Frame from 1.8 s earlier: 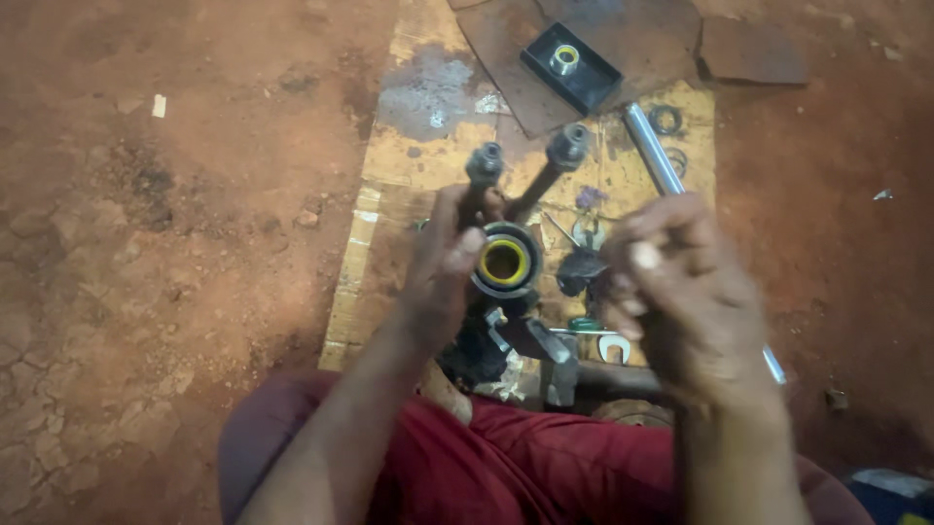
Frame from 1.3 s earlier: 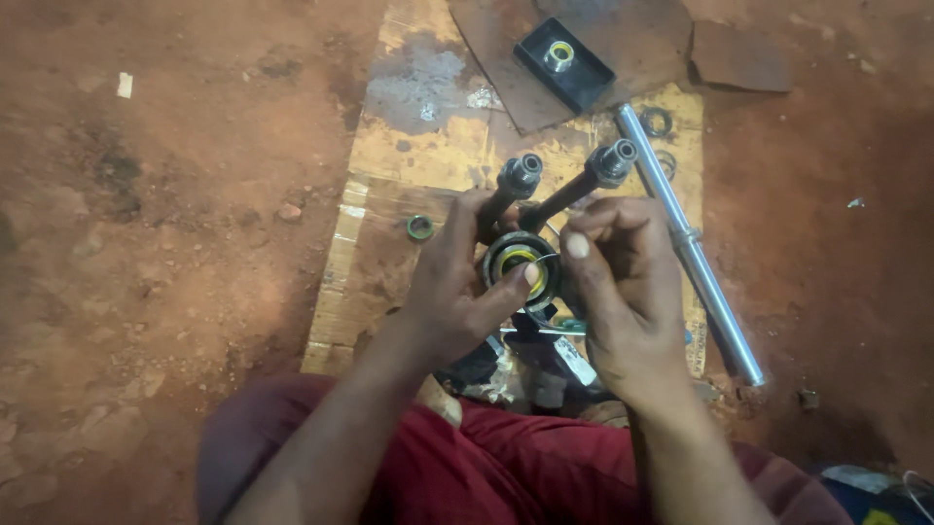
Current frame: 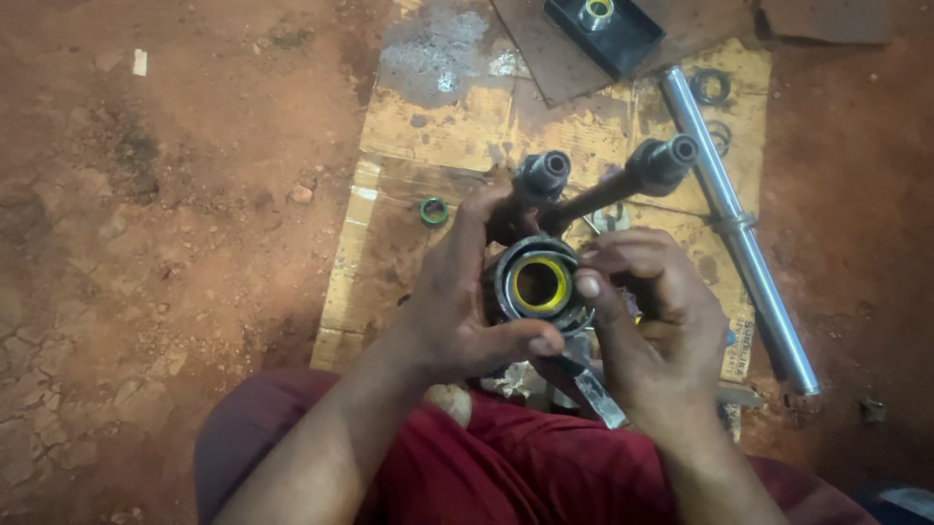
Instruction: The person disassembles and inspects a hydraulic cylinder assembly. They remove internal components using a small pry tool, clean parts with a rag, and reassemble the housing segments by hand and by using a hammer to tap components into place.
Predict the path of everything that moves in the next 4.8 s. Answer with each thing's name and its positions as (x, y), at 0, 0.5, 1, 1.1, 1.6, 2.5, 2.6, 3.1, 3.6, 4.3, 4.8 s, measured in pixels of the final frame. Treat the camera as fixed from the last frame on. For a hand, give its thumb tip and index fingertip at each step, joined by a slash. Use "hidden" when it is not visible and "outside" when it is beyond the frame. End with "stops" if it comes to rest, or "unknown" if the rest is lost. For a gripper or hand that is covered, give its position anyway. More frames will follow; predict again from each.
black cylinder housing with yellow seal and two threaded rods: (540, 283) (528, 286) (531, 285) (533, 285) (551, 284) (570, 288) (571, 291) (565, 294) (560, 305) (557, 300) (550, 321)
thin wire retaining ring: (544, 281) (533, 283) (536, 287) (538, 287) (555, 287) (572, 290) (573, 293) (569, 295) (564, 307) (562, 304) (555, 325)
left hand: (559, 345)/(517, 205) (541, 338)/(514, 209) (556, 322)/(513, 208) (552, 331)/(514, 213) (567, 321)/(537, 214) (584, 332)/(553, 225) (581, 332)/(554, 233) (574, 325)/(553, 233) (573, 324)/(540, 236) (541, 303)/(531, 241) (510, 339)/(531, 260)
right hand: (581, 274)/(589, 255) (538, 328)/(561, 265) (539, 337)/(565, 294) (541, 341)/(566, 299) (571, 342)/(579, 302) (585, 349)/(586, 240) (588, 348)/(582, 242) (585, 350)/(571, 239) (607, 352)/(572, 258) (603, 354)/(572, 254) (589, 377)/(569, 262)

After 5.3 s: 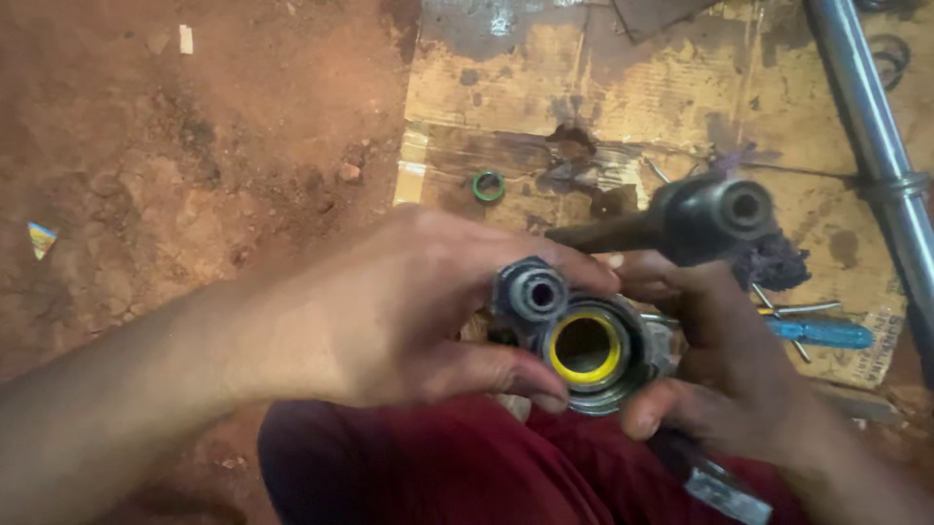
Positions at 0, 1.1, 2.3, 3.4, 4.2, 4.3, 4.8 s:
black cylinder housing with yellow seal and two threaded rods: (587, 347) (555, 367) (528, 354) (514, 359) (519, 351) (500, 354) (516, 385)
thin wire retaining ring: (594, 353) (563, 371) (534, 359) (521, 363) (507, 359) (507, 358) hidden
left hand: (550, 395)/(614, 294) (515, 426)/(565, 323) (507, 403)/(534, 315) (494, 419)/(518, 316) (496, 405)/(507, 312) (497, 395)/(504, 309) (492, 434)/(490, 322)
right hand: (644, 429)/(629, 270) (563, 415)/(617, 317) (553, 390)/(584, 307) (538, 422)/(589, 342) (581, 416)/(601, 326) (662, 395)/(621, 324) (580, 422)/(546, 299)

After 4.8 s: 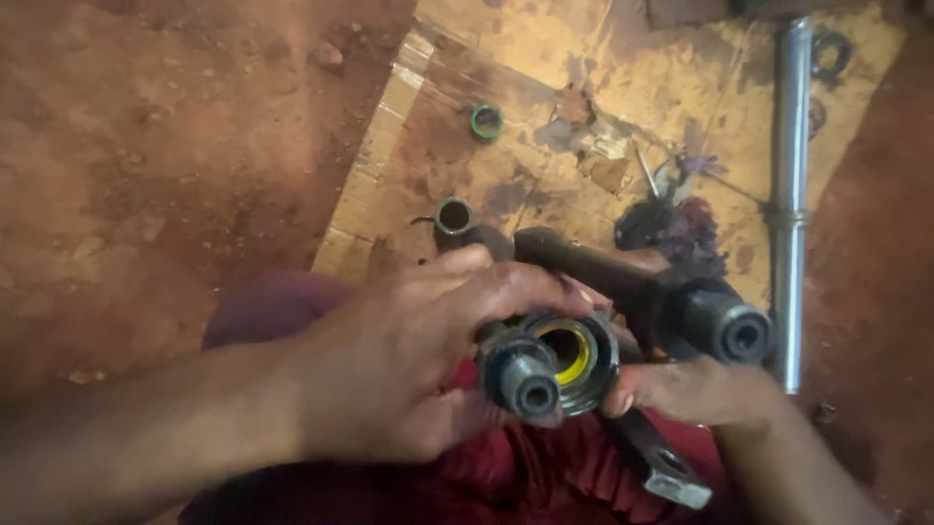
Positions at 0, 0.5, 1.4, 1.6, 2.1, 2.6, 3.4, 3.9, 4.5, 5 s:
black cylinder housing with yellow seal and two threaded rods: (562, 354) (559, 347) (572, 339) (571, 343) (560, 361) (578, 329) (626, 387) (610, 373) (592, 360) (583, 375)
left hand: (544, 403)/(597, 292) (529, 405)/(575, 296) (532, 394)/(595, 274) (518, 387)/(598, 271) (526, 430)/(593, 313) (564, 400)/(606, 271) (610, 416)/(637, 328) (611, 451)/(618, 332) (592, 421)/(601, 302) (582, 427)/(590, 319)
right hand: (616, 397)/(570, 266) (608, 392)/(587, 275) (635, 413)/(625, 282) (643, 401)/(628, 290) (639, 428)/(622, 327) (640, 384)/(623, 235) (663, 356)/(629, 327) (738, 363)/(723, 332) (735, 381)/(734, 351) (656, 375)/(674, 346)

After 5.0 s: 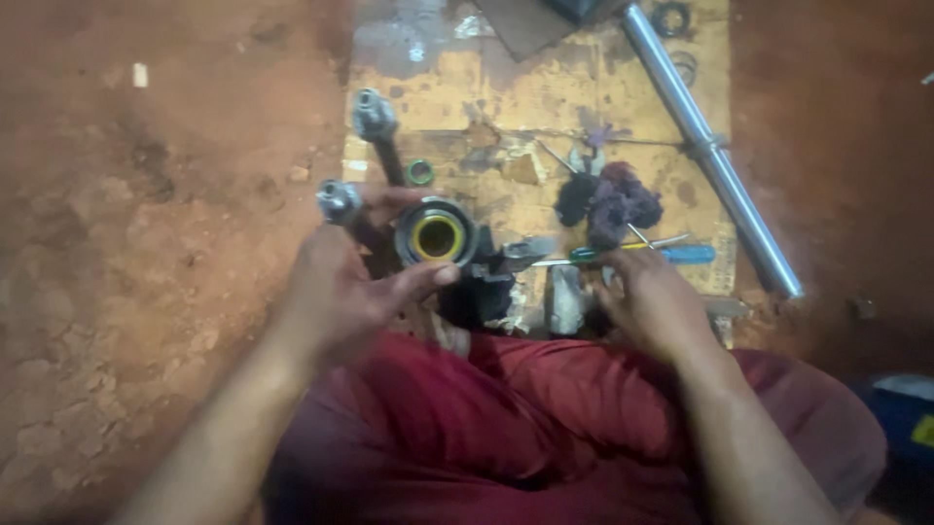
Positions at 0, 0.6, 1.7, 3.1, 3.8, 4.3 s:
black cylinder housing with yellow seal and two threaded rods: (436, 238) (422, 243) (426, 243) (412, 233) (412, 225) (402, 241)
steel hammer with wooden handle: (595, 303) (607, 290) (547, 343) (536, 291) (546, 288) (538, 296)
left hand: (450, 272)/(426, 202) (431, 269)/(416, 206) (424, 274)/(408, 202) (384, 209)/(392, 185) (384, 196)/(390, 178) (374, 209)/(379, 184)
right hand: (594, 290)/(601, 264) (574, 300)/(578, 272) (512, 399)/(529, 344) (480, 347)/(488, 319) (481, 345)/(493, 339) (470, 356)/(483, 339)

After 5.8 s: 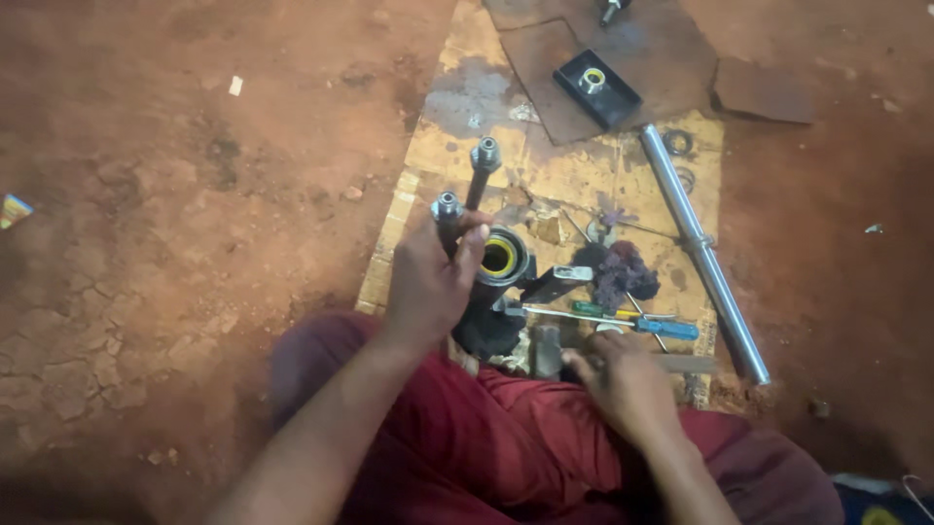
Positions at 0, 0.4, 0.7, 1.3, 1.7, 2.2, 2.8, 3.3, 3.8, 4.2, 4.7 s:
screwdriver with green handle and yellow sleeve: (619, 314) (619, 314) (619, 314) (690, 302) (759, 291) (636, 339) (641, 351) (632, 361) (587, 356) (552, 343) (544, 348)
left hand: (482, 227)/(483, 221) (477, 236)/(481, 227) (483, 243)/(484, 234) (475, 238)/(482, 231) (474, 243)/(479, 235) (468, 241)/(473, 230) (469, 236)/(476, 226) (475, 232)/(485, 228) stops
right hand: (571, 359)/(591, 349) (698, 364)/(699, 343) (711, 268)/(706, 263) (587, 310)/(587, 286) (838, 257)/(820, 260) (810, 410)/(779, 421) (788, 385)/(759, 403) (746, 363)/(731, 383) (618, 383)/(623, 406) (600, 341)/(614, 352) (577, 343)/(583, 349)

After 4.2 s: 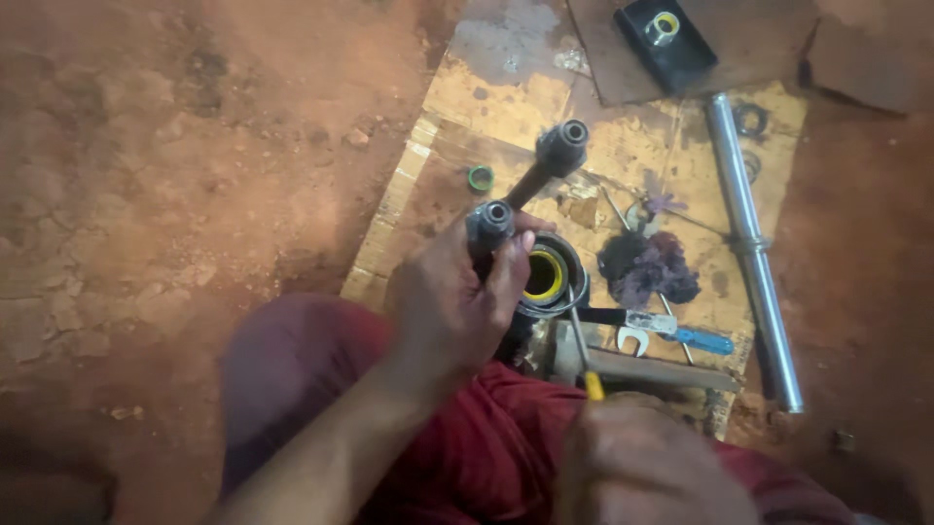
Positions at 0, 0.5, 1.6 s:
black cylinder housing with yellow seal and two threaded rods: (541, 276) (541, 284) (525, 266)
screwdriver with green handle and yellow sleeve: (594, 386) (593, 424) (606, 315)
left hand: (521, 240)/(532, 230) (518, 246)/(529, 238) (514, 225)/(516, 212)
right hand: (660, 403)/(677, 419) (650, 443)/(649, 438) (586, 295)/(613, 284)

